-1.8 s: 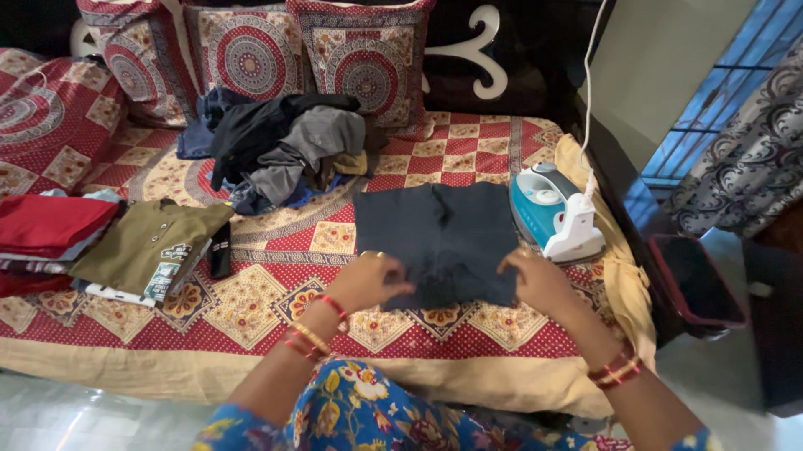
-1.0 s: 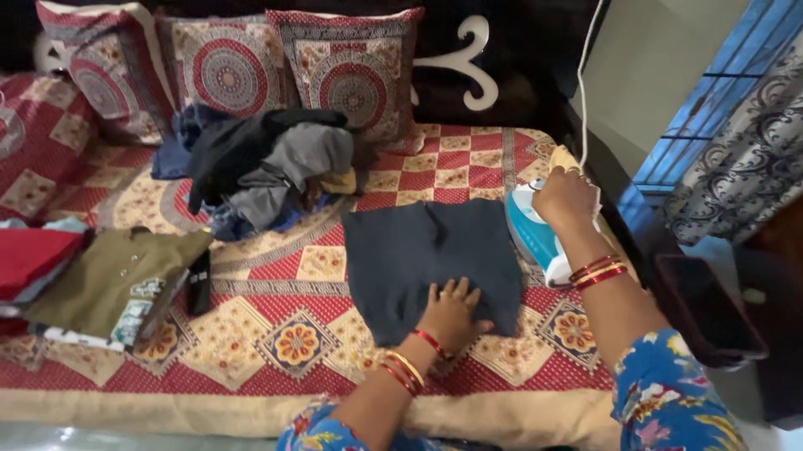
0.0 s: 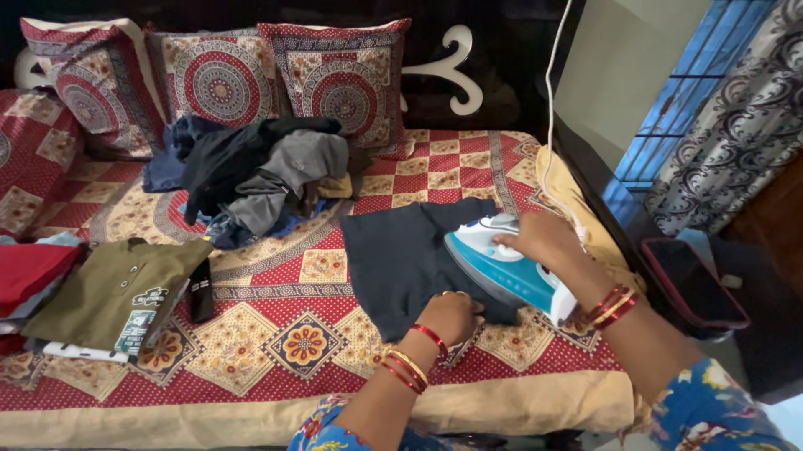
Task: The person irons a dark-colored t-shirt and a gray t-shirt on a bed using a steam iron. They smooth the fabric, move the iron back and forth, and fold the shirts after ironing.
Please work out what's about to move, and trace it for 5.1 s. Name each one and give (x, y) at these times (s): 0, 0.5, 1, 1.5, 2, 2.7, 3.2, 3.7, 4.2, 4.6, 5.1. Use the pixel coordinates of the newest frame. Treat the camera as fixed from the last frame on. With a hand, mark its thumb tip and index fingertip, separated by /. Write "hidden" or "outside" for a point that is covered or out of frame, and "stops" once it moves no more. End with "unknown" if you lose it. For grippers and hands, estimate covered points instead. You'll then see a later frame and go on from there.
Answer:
teal and white steam iron: (508, 263) (467, 227) (506, 279) (499, 223) (521, 263) (463, 221) (516, 269) (433, 270) (444, 284) (448, 281) (389, 238)
left hand: (482, 320)/(481, 311) (472, 302)/(471, 300) (462, 289)/(447, 265) (471, 315)/(460, 289) (473, 319)/(464, 298) (462, 307)/(457, 289) (372, 243)/(378, 229) (340, 237)/(340, 223) (330, 236)/(331, 225) (345, 241)/(333, 232) (329, 240)/(325, 235)
right hand: (494, 241)/(525, 245) (453, 204)/(470, 197) (499, 258)/(521, 253) (496, 199)/(514, 191) (529, 242)/(533, 227) (476, 198)/(478, 190) (521, 243)/(531, 230) (439, 247)/(445, 238) (440, 267)/(437, 251) (453, 261)/(454, 240) (396, 208)/(398, 204)

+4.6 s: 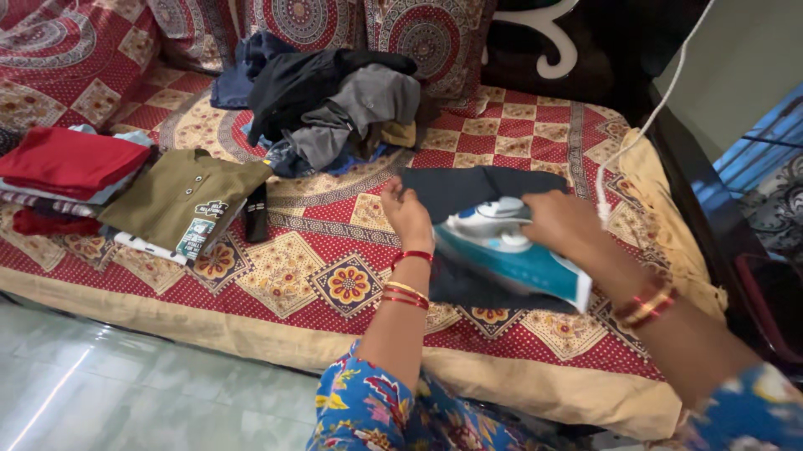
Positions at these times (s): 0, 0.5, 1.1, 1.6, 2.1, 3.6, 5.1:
dark navy garment: (483, 232) (487, 233) (487, 233) (487, 233) (487, 233) (487, 233) (504, 240)
teal and white steam iron: (512, 248) (454, 191) (505, 237) (447, 189) (517, 264) (622, 242) (675, 222)
left hand: (409, 188)/(398, 177) (391, 184)/(388, 179) (378, 186)/(376, 179) (380, 182)/(377, 174) (398, 182)/(401, 177) (519, 278)/(500, 242) (488, 278)/(492, 257)
right hand: (522, 229)/(526, 208) (467, 164)/(469, 161) (518, 217)/(517, 202) (461, 164)/(465, 160) (529, 243)/(522, 225) (644, 210)/(649, 210) (567, 310)/(565, 281)

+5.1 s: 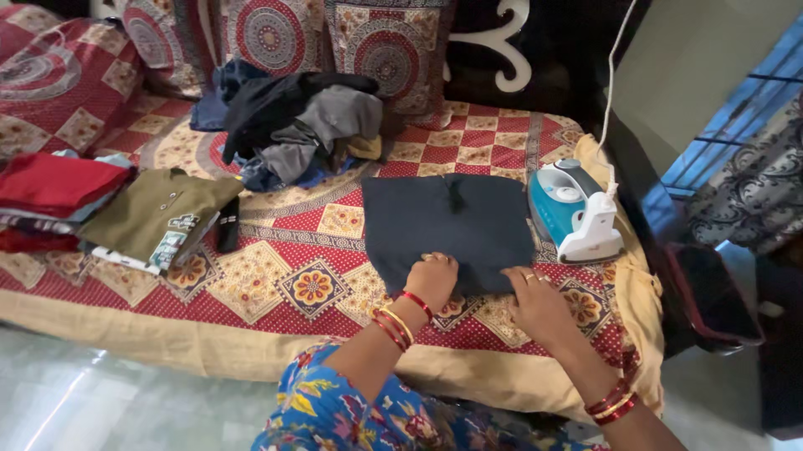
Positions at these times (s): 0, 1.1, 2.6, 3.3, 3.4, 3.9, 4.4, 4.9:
dark navy garment: (448, 233) (498, 202) (448, 206) (457, 150) (459, 151) (458, 156) (456, 161) (438, 231)
left hand: (445, 273)/(447, 254) (440, 221)/(466, 220) (450, 160)/(451, 151) (470, 99)/(443, 80) (470, 89)/(438, 68) (466, 75)/(450, 69) (396, 151)/(392, 120) (369, 231)/(356, 205)
right hand: (512, 297)/(508, 270) (550, 194)/(553, 179) (452, 201)/(465, 187) (462, 199)/(475, 185) (463, 197)/(478, 188) (455, 222)/(471, 213) (540, 216)/(545, 198) (525, 273)/(516, 262)

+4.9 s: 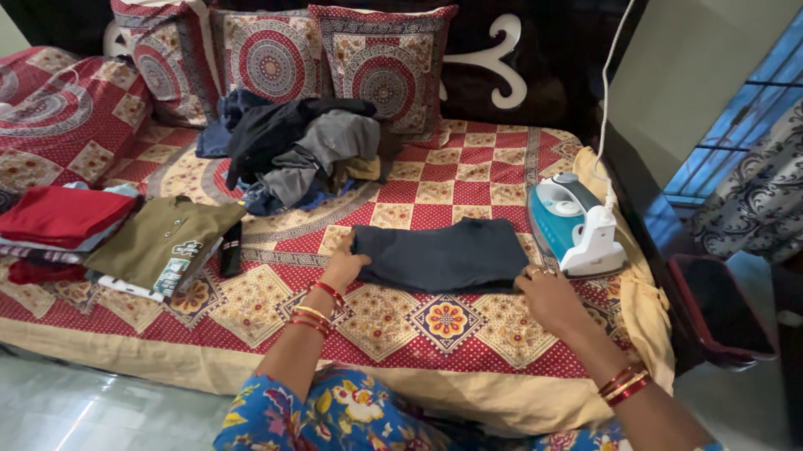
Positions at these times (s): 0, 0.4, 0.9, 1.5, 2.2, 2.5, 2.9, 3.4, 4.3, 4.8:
dark navy garment: (439, 256) (441, 258) (437, 253) (444, 256) (444, 256) (444, 256) (444, 256) (444, 256) (444, 256) (420, 260)
teal and white steam iron: (573, 225) (573, 225) (573, 225) (573, 225) (551, 251) (521, 262) (516, 249) (529, 281) (516, 293) (468, 242)
left hand: (369, 257)/(356, 231) (424, 244)/(422, 227) (475, 285)/(455, 241) (479, 285)/(456, 241) (477, 284)/(454, 241) (476, 290)/(452, 242) (473, 292)/(452, 243) (476, 291)/(452, 243) (441, 240)/(424, 219) (372, 240)/(344, 232)
right hand: (528, 298)/(519, 286) (498, 266)/(495, 257) (497, 257)/(500, 243) (527, 188)/(539, 183) (545, 222)/(575, 220) (516, 233)/(536, 239) (517, 218)/(528, 217) (526, 248)/(545, 251) (509, 266)/(532, 265) (464, 218)/(481, 209)

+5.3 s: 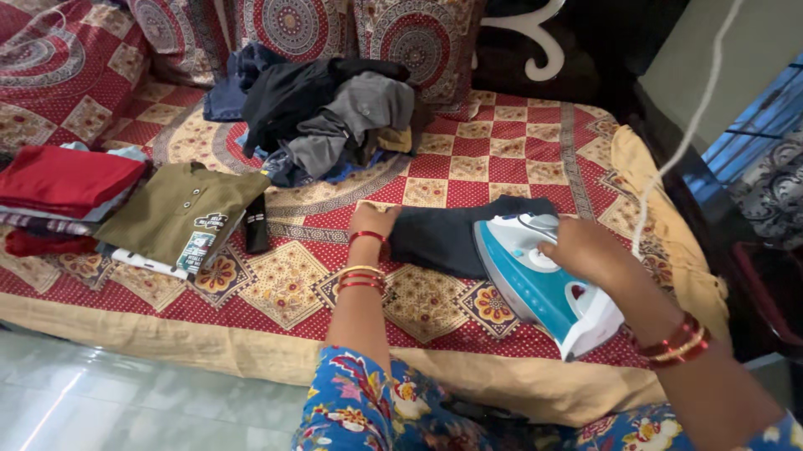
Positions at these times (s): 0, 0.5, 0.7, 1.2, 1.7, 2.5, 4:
dark navy garment: (462, 238) (443, 247) (432, 247) (467, 243) stops
teal and white steam iron: (545, 278) (488, 236) (493, 245) (464, 249) (476, 260) (524, 230) (601, 221)
left hand: (398, 210)/(374, 215) (391, 214)/(381, 214) (388, 212)/(383, 212) (369, 198)/(371, 192) (386, 197)/(388, 189) (478, 246)/(464, 217) (506, 266)/(482, 226)
right hand: (537, 251)/(558, 241) (484, 210)/(503, 205) (484, 219)/(498, 208) (456, 227)/(476, 217) (485, 236)/(488, 224) (537, 198)/(537, 201) (616, 190)/(620, 192)

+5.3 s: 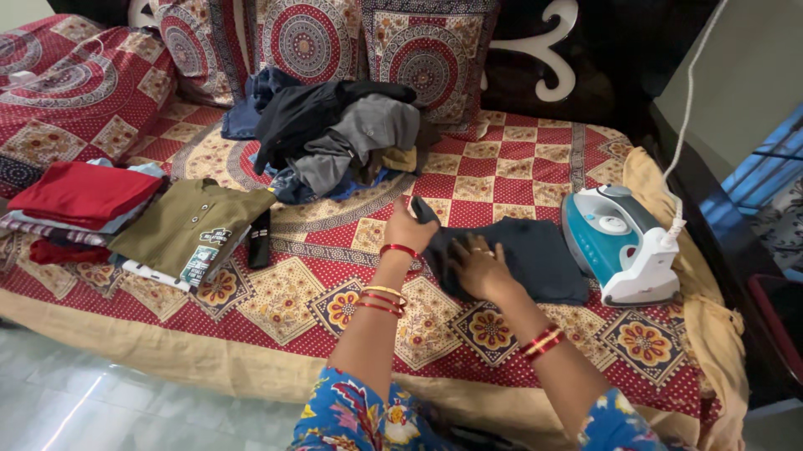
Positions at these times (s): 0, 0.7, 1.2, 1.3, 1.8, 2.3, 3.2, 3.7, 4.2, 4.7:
dark navy garment: (508, 258) (514, 262) (515, 261) (517, 260) (527, 261) (528, 259) (509, 267) (509, 267) (509, 267) (537, 262)
teal and white steam iron: (617, 244) (617, 244) (617, 244) (617, 244) (617, 244) (617, 244) (613, 240) (562, 234) (544, 247) (683, 251)
left hand: (434, 224)/(400, 195) (467, 222)/(445, 192) (448, 229)/(450, 213) (449, 230)/(455, 216) (491, 255)/(490, 233) (502, 268)/(489, 232) (431, 203)/(432, 198) (419, 199)/(427, 192) (425, 203)/(426, 196) (515, 253)/(511, 241)
right hand: (453, 263)/(458, 239) (471, 302)/(472, 275) (503, 251)/(498, 245) (512, 253)/(506, 243) (513, 257)/(519, 251) (520, 244)/(526, 230) (604, 208)/(634, 194) (555, 201)/(587, 187) (530, 214)/(548, 201) (681, 210)/(731, 200)

